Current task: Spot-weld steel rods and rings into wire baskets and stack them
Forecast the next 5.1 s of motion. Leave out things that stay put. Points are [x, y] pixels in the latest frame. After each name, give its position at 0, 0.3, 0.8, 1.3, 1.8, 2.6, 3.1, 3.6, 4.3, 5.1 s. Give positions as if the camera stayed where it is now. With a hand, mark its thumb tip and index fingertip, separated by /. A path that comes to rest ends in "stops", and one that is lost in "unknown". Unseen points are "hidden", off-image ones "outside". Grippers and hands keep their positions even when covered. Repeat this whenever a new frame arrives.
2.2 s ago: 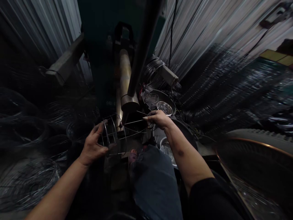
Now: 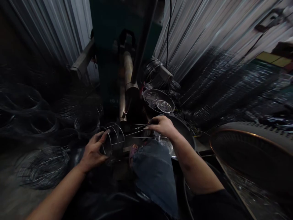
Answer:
steel wire basket frame: [125, 138] [126, 131] [128, 127] [128, 126] [127, 124] [127, 122] [127, 121] [128, 122] [126, 121] [127, 119]
left hand: [111, 150]/[109, 130] [113, 142]/[110, 123] [117, 135]/[111, 117] [117, 133]/[112, 115] [117, 132]/[112, 113] [117, 128]/[112, 110] [117, 128]/[113, 110] [118, 129]/[112, 110] [117, 129]/[109, 110] [119, 125]/[110, 108]
right hand: [144, 128]/[148, 126] [149, 122]/[152, 121] [147, 116]/[149, 116] [145, 115]/[148, 115] [144, 113]/[147, 113] [144, 111]/[147, 111] [144, 110]/[147, 111] [149, 108]/[151, 108] [139, 115]/[142, 116] [139, 111]/[143, 112]

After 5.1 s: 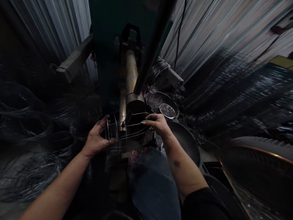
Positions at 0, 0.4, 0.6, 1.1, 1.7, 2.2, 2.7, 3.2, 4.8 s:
steel wire basket frame: [126, 130] [127, 130] [127, 129] [127, 130] [127, 129] [127, 130] [123, 145] [115, 175] [122, 160]
left hand: [117, 138]/[108, 116] [118, 137]/[109, 115] [118, 136]/[109, 115] [118, 137]/[109, 116] [118, 136]/[110, 116] [119, 137]/[110, 116] [111, 161]/[100, 134] [97, 174]/[101, 176] unknown
right hand: [142, 122]/[145, 122] [141, 122]/[145, 122] [142, 121]/[146, 122] [142, 122]/[146, 122] [144, 120]/[146, 120] [146, 119]/[150, 121] [154, 138]/[154, 135] [117, 201]/[114, 193] [129, 143]/[131, 145]

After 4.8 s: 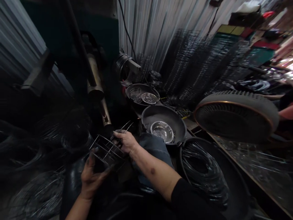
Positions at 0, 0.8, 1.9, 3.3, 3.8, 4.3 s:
steel wire basket frame: [110, 147] [107, 135] [104, 126] [102, 126] [103, 123] [104, 127]
right hand: [112, 131]/[115, 133] [115, 115]/[118, 120] [110, 105]/[114, 111] [110, 108]/[113, 109] [109, 105]/[112, 108] [106, 108]/[111, 110]

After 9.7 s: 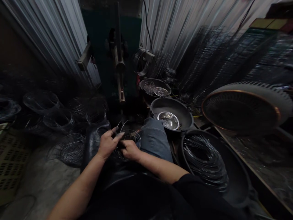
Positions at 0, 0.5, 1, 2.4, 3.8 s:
steel wire basket frame: [126, 141] [126, 140] [116, 133] [124, 144] [127, 132]
left hand: [122, 132]/[118, 128] [119, 129]/[120, 125] [109, 111]/[114, 109] [115, 118]/[118, 117] [118, 101]/[120, 103]
right hand: [121, 149]/[116, 148] [129, 130]/[129, 123] [122, 110]/[121, 109] [131, 120]/[130, 118] [128, 101]/[126, 102]

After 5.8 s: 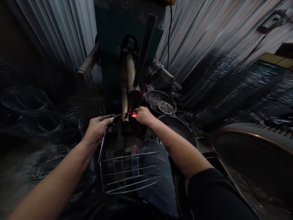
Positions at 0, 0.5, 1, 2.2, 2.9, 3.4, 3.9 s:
steel wire basket frame: [129, 158] [130, 156] [127, 154] [125, 155] [114, 158] [120, 153] [118, 149]
right hand: [133, 116]/[131, 115] [137, 116]/[140, 115] [137, 114]/[141, 116] [138, 121]/[141, 122] [157, 132]/[157, 130] [164, 143]/[165, 143] [170, 142]/[168, 140]

